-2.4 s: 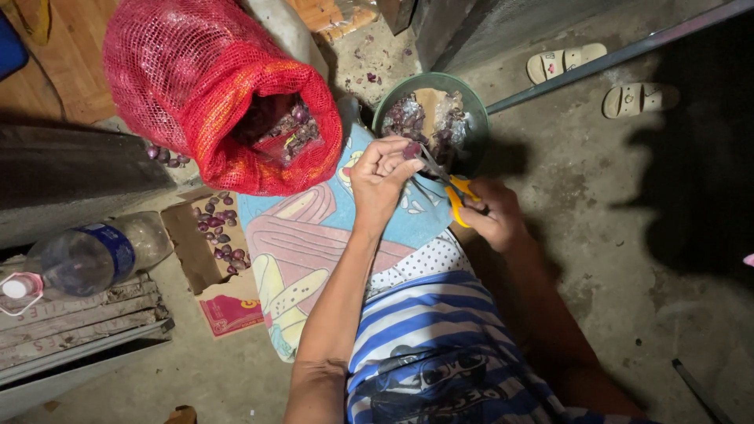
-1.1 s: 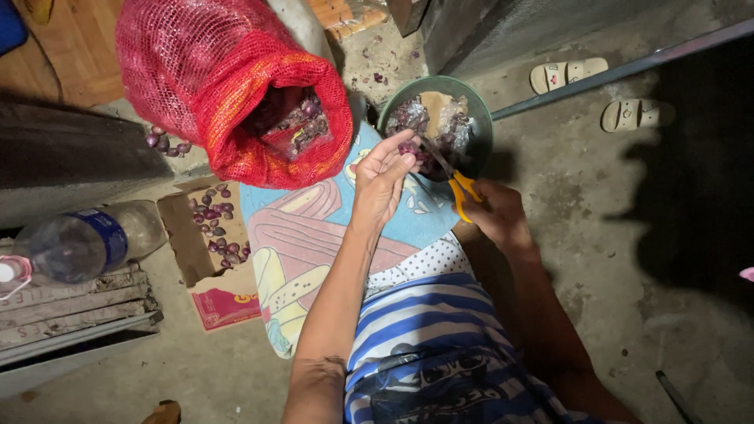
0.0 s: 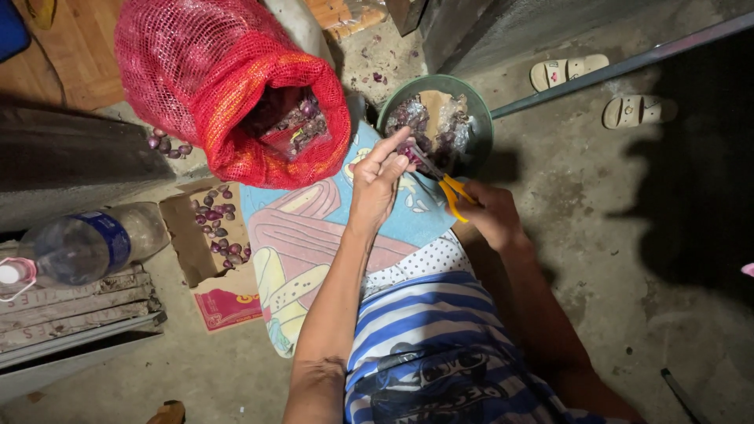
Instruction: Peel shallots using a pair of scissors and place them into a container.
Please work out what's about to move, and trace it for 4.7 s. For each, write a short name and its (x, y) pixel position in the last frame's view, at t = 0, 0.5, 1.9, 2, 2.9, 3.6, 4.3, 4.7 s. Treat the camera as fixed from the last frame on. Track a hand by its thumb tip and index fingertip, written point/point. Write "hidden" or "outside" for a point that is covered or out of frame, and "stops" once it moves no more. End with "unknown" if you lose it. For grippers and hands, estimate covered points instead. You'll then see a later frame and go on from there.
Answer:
yellow-handled scissors: (443, 178) (448, 177) (454, 172) (451, 176) (456, 172) (452, 176) (468, 179) (465, 177)
small purple shallot: (406, 151) (406, 148) (404, 157) (403, 156) (381, 155) (408, 147) (438, 153) (436, 146)
left hand: (407, 160)/(407, 130) (402, 156)/(400, 136) (394, 152)/(398, 147) (392, 151)/(395, 148) (372, 151)/(380, 157) (407, 149)/(417, 123) (433, 162)/(420, 112) (429, 153)/(431, 135)
right hand: (454, 207)/(458, 203) (455, 206)/(463, 206) (465, 196)/(480, 183) (462, 204)/(476, 195) (470, 199)/(475, 188) (467, 207)/(476, 191) (481, 201)/(475, 205) (494, 190)/(494, 212)

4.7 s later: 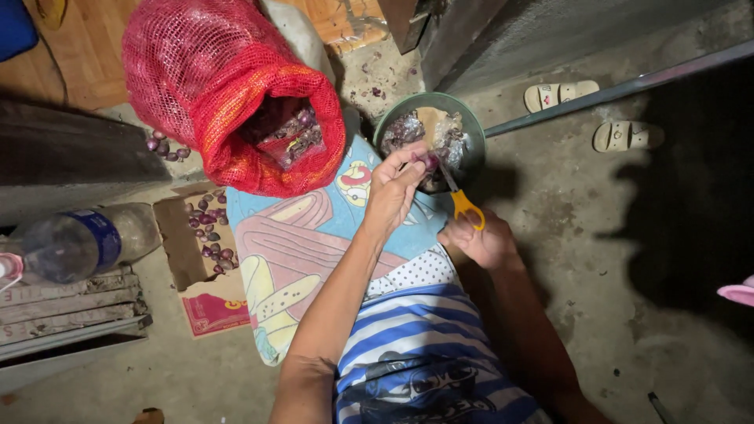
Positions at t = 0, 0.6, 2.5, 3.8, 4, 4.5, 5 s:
yellow-handled scissors: (455, 192) (477, 189) hidden (467, 185) (391, 167) (407, 163) (453, 196)
small purple shallot: (428, 161) (408, 163) (182, 165) hidden hidden hidden hidden
left hand: (421, 168)/(422, 151) (428, 175)/(421, 158) (185, 175)/(191, 174) (325, 153)/(325, 133) (340, 151)/(334, 142) (342, 168)/(328, 143) (306, 166)/(302, 153)
right hand: (482, 205)/(482, 227) (489, 197)/(488, 207) unknown

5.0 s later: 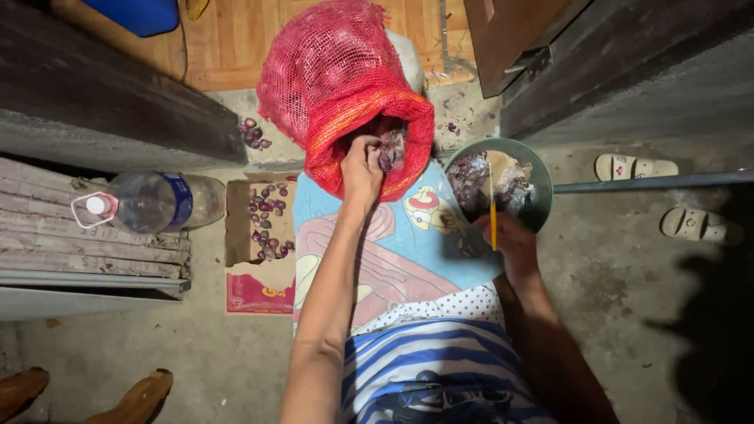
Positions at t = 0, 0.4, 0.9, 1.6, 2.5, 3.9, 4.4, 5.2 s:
yellow-handled scissors: (492, 208) (486, 215) (471, 231) (494, 235) (516, 257) (517, 262) (512, 254) (517, 247)
small purple shallot: hidden hidden (418, 169) (478, 203) (495, 213) (493, 217) (494, 216) (493, 211)
left hand: (375, 152)/(375, 140) (379, 182)/(387, 157) (410, 178)/(412, 153) (475, 210)/(480, 191) (490, 217)/(492, 196) (490, 225)/(480, 194) (490, 224)/(477, 192) (490, 221)/(495, 197)
right hand: (489, 233)/(485, 234) (486, 240)/(478, 237) (479, 253)/(487, 242) (489, 261)/(489, 247) (509, 283)/(502, 287) (520, 284)/(521, 285) (514, 278)/(517, 282) (518, 278)/(532, 270)

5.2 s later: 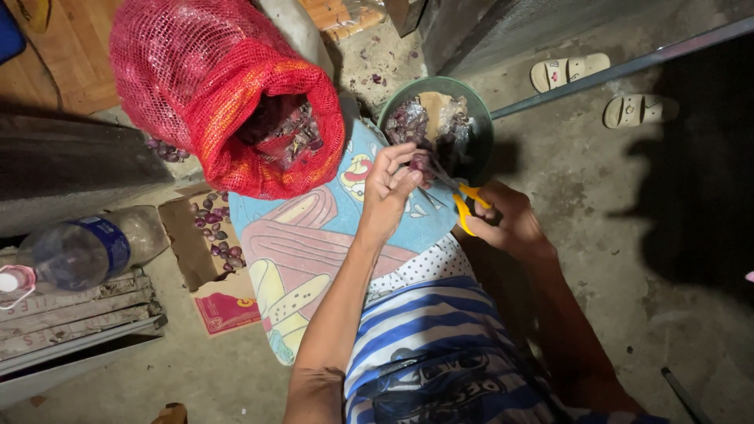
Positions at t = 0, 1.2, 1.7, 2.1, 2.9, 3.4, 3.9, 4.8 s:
yellow-handled scissors: (457, 190) (449, 186) (450, 189) (452, 191) (462, 196) (454, 198) (468, 201) (485, 152)
small purple shallot: (419, 163) (419, 165) (418, 162) (424, 166) (420, 164) (417, 166) (419, 165) (302, 209)
left hand: (420, 174)/(417, 147) (408, 166)/(408, 147) (408, 165)/(414, 152) (418, 171)/(412, 146) (420, 176)/(400, 142) (420, 178)/(398, 143) (421, 178)/(404, 148) (314, 213)/(301, 202)
right hand: (467, 221)/(478, 208) (461, 211)/(456, 206) (461, 221)/(469, 213) (464, 215)/(458, 217) (463, 215)/(457, 219) (466, 222)/(462, 228) (473, 225)/(473, 224) (493, 167)/(501, 164)

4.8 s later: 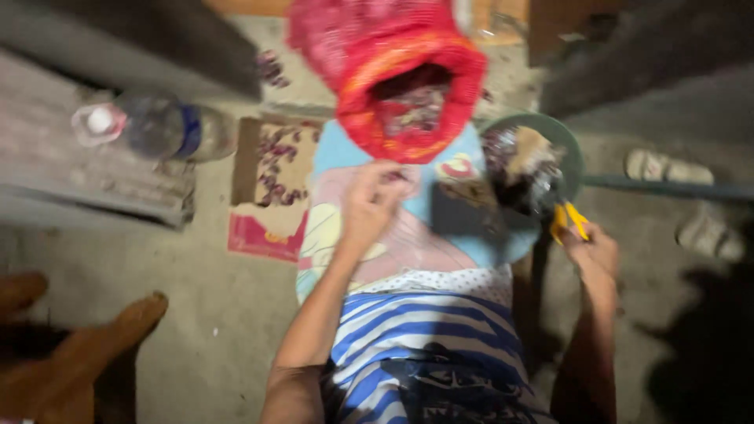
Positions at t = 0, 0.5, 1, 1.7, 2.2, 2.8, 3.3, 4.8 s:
yellow-handled scissors: (562, 210) (530, 184) (471, 106) (494, 113) (486, 118) (481, 124) (495, 142) (493, 192)
small purple shallot: hidden hidden hidden hidden hidden hidden (399, 118) (482, 148)
left hand: (403, 186)/(397, 171) (272, 169)/(276, 167) (405, 145)/(410, 128) (414, 122)/(434, 95) (414, 126)/(411, 99) (409, 122)/(406, 118) (410, 122)/(412, 112) (468, 150)/(473, 134)
right hand: (564, 226)/(572, 227) (529, 205)/(532, 193) (457, 130)/(454, 120) (475, 142)/(472, 145) (474, 143)/(471, 152) (471, 150)/(457, 139) (486, 168)/(480, 168) (489, 220)/(509, 204)

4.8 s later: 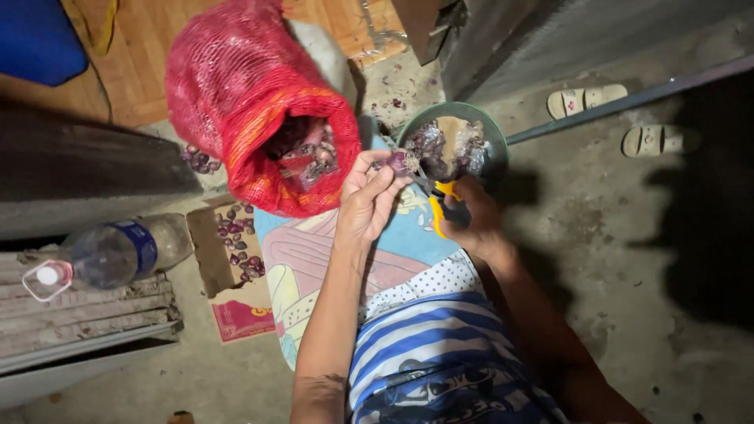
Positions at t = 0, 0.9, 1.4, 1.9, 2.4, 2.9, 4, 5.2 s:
yellow-handled scissors: (434, 193) (463, 207) (461, 201) (467, 203) (471, 201) (476, 199) (502, 198) (485, 163)
small purple shallot: (399, 164) (435, 175) (439, 177) (447, 172) (454, 179) (458, 176) (459, 171) (424, 162)
left hand: (388, 170)/(386, 155) (436, 183)/(433, 160) (446, 193)/(439, 174) (452, 192)/(444, 174) (457, 196)/(453, 184) (461, 193)/(455, 180) (445, 175)/(453, 156) (418, 157)/(421, 150)
right hand: (440, 219)/(452, 197) (467, 238)/(466, 233) (458, 237)/(465, 219) (469, 233)/(470, 239) (466, 235)/(469, 215) (475, 230)/(478, 232) (502, 223)/(500, 222) (480, 188)/(499, 189)

